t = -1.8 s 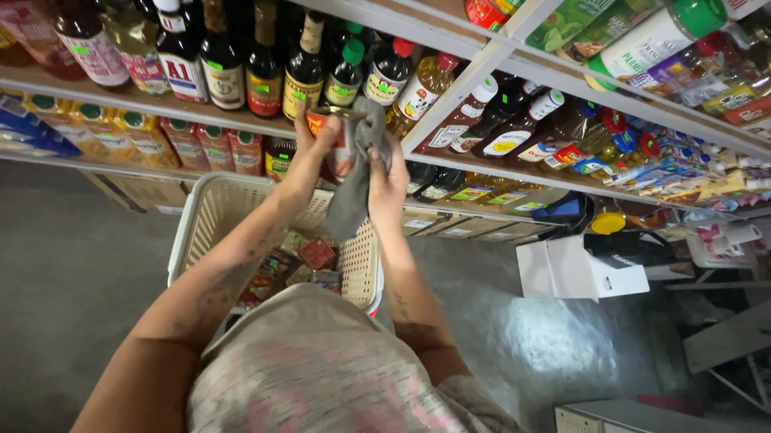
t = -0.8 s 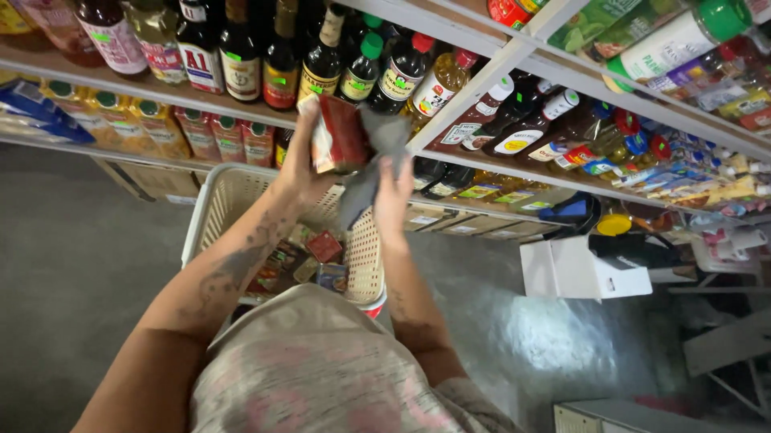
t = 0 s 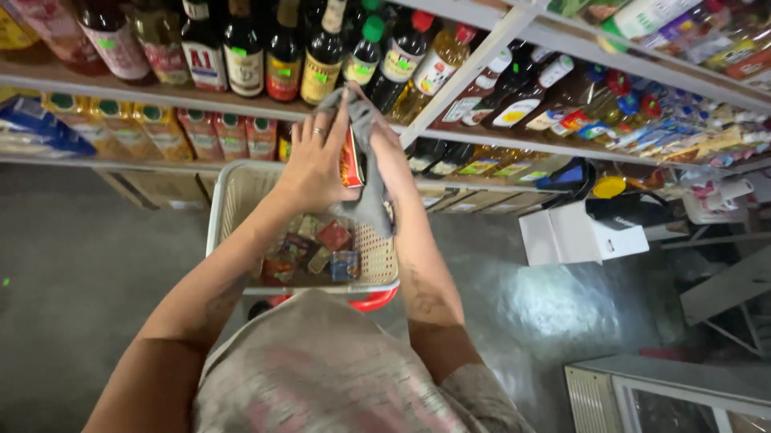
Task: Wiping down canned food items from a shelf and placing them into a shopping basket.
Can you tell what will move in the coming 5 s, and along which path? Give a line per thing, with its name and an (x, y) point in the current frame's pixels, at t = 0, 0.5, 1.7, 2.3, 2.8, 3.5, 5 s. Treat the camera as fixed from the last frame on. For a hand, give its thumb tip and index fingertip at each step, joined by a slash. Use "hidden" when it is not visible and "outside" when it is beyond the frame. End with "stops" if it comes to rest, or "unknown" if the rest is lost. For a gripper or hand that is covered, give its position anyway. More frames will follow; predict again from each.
gray cleaning cloth: (367, 162) (446, 140) (463, 119) (469, 11) (473, 22) (471, 26) (391, 163)
red luncheon meat can: (351, 159) (405, 154) (464, 47) outside outside outside hidden
left hand: (350, 187)/(344, 98) (409, 121)/(395, 110) (485, 75)/outside outside outside outside (383, 147)/(393, 115)
right hand: (356, 110)/(362, 93) (443, 133)/(446, 125) (440, 87)/(463, 51) outside outside outside (408, 140)/(411, 129)

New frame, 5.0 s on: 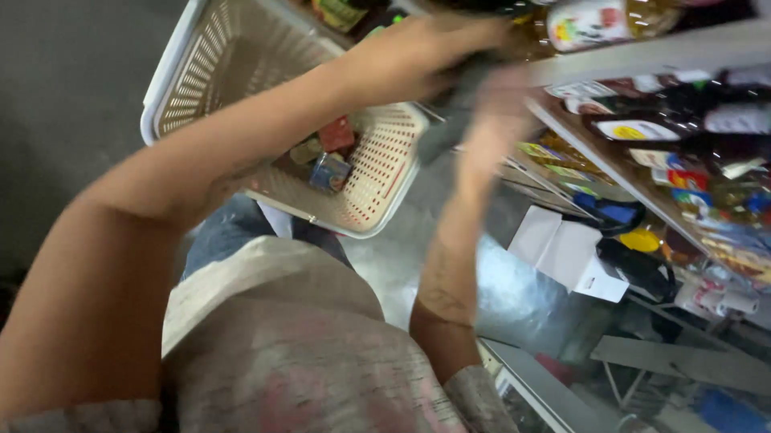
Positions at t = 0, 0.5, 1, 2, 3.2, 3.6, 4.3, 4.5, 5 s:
gray cleaning cloth: (455, 108) (292, 129) (285, 129) (449, 48) (506, 91) (566, 17) (520, 84) (551, 61) (544, 45)
red luncheon meat can: hidden hidden hidden (421, 53) (546, 2) (511, 55) (498, 45) (506, 86) (461, 52)
left hand: (460, 86)/(509, 48) (253, 119)/(261, 112) (275, 112)/(273, 110) (416, 86)/(415, 41) outside outside (476, 97)/outside (481, 129)/outside (489, 38)/outside
right hand: (500, 92)/(515, 77) (286, 120)/(299, 117) (266, 141)/(284, 118) outside (558, 53)/(586, 15) (609, 12)/outside (525, 56)/(524, 39) (547, 7)/outside (534, 54)/outside

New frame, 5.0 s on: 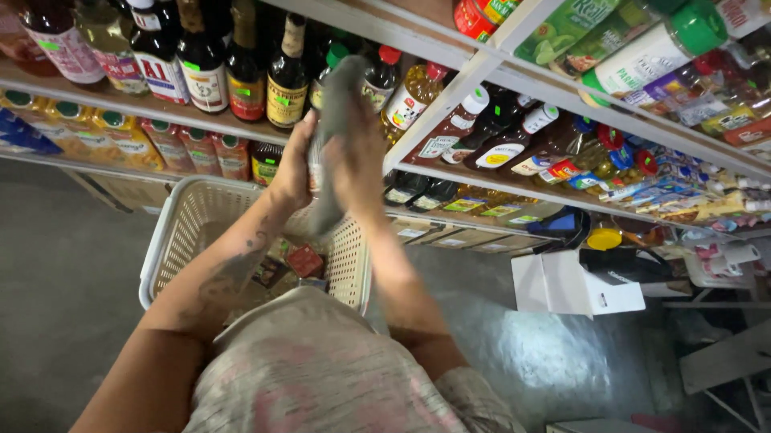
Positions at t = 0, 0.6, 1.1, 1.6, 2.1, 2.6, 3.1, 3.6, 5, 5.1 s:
gray cleaning cloth: (337, 132) (378, 173) (353, 116) (390, 109) (459, 74) (447, 54) (448, 54) (451, 60) stops
red luncheon meat can: (320, 159) (356, 131) (326, 109) (346, 122) outside outside outside outside outside outside
left hand: (331, 146)/(334, 120) (340, 101)/(335, 101) (297, 103)/(347, 99) (336, 101)/(334, 102) (439, 14)/outside outside outside outside outside outside
right hand: (327, 136)/(346, 95) (385, 132)/(386, 118) (321, 174)/(325, 139) (399, 125)/(404, 111) (448, 10)/outside outside/(472, 13) (454, 1)/(469, 2) (450, 3)/(469, 7) (457, 7)/outside (455, 5)/outside

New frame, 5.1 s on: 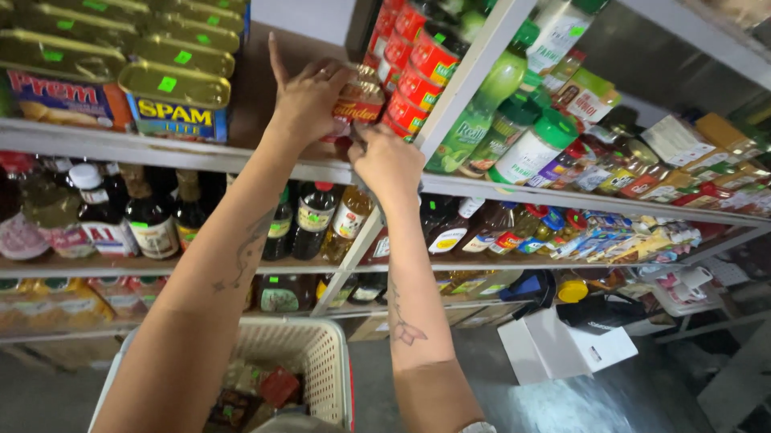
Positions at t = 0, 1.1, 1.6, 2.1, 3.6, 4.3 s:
gray cleaning cloth: (365, 186) (272, 388) (289, 369) (261, 379) (247, 227) (256, 229)
red luncheon meat can: (358, 111) hidden hidden hidden hidden (317, 61)
red luncheon meat can: (278, 387) (278, 387) (293, 361) (270, 355) (226, 240) (236, 268)
left hand: (339, 122)/(352, 69) (245, 391)/(248, 393) (246, 390)/(249, 375) (234, 353)/(238, 364) (197, 224)/(196, 218) (239, 297)/(242, 251)
right hand: (359, 146)/(361, 127) (269, 356)/(282, 352) (257, 358)/(281, 346) (238, 350)/(274, 342) (249, 216)/(239, 222) (234, 267)/(258, 238)

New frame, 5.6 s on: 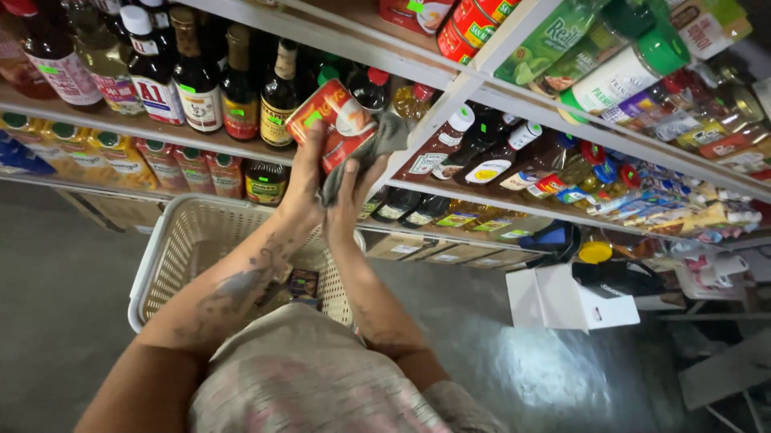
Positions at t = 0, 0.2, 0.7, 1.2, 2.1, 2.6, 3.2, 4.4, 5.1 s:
gray cleaning cloth: (371, 150) (385, 147) (418, 164) (447, 98) (452, 102) (500, 108) (443, 78) (436, 89) (434, 99)
red luncheon meat can: (333, 126) (347, 143) (419, 86) (459, 9) (456, 2) (457, 1) outside outside outside
left hand: (317, 124)/(338, 127) (339, 141)/(344, 138) (404, 130)/(393, 51) (443, 33)/outside (430, 40)/outside (431, 42)/outside outside outside (392, 10)/outside
right hand: (322, 193)/(365, 151) (408, 137)/(393, 124) (408, 134)/(433, 106) (451, 45)/(471, 52) (455, 43)/(479, 37) (450, 42)/(472, 36) (426, 43)/(455, 11) (436, 44)/(453, 16) (431, 46)/(442, 22)

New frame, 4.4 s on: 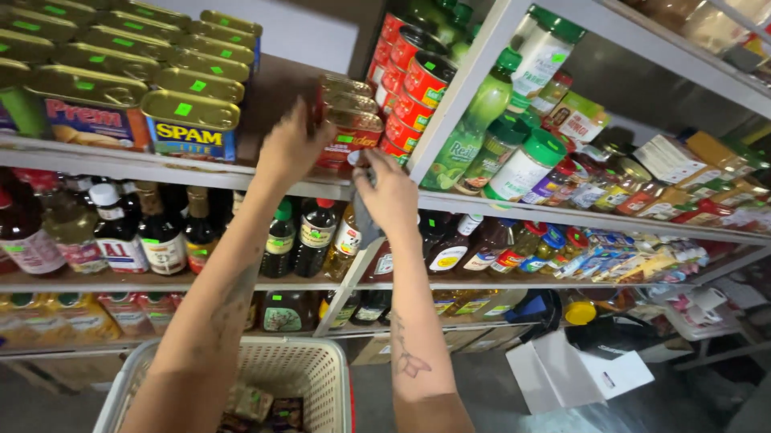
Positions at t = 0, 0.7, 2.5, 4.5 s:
gray cleaning cloth: (365, 207) (366, 215) outside (301, 301)
red luncheon meat can: (351, 138) (347, 140) hidden (325, 161)
blue luncheon meat can: hidden hidden outside (234, 336)
left hand: (332, 128)/(306, 97) (317, 152)/(313, 128) outside (251, 326)/(223, 306)
right hand: (356, 173)/(367, 150) (353, 175)/(360, 155) outside (319, 268)/(317, 265)

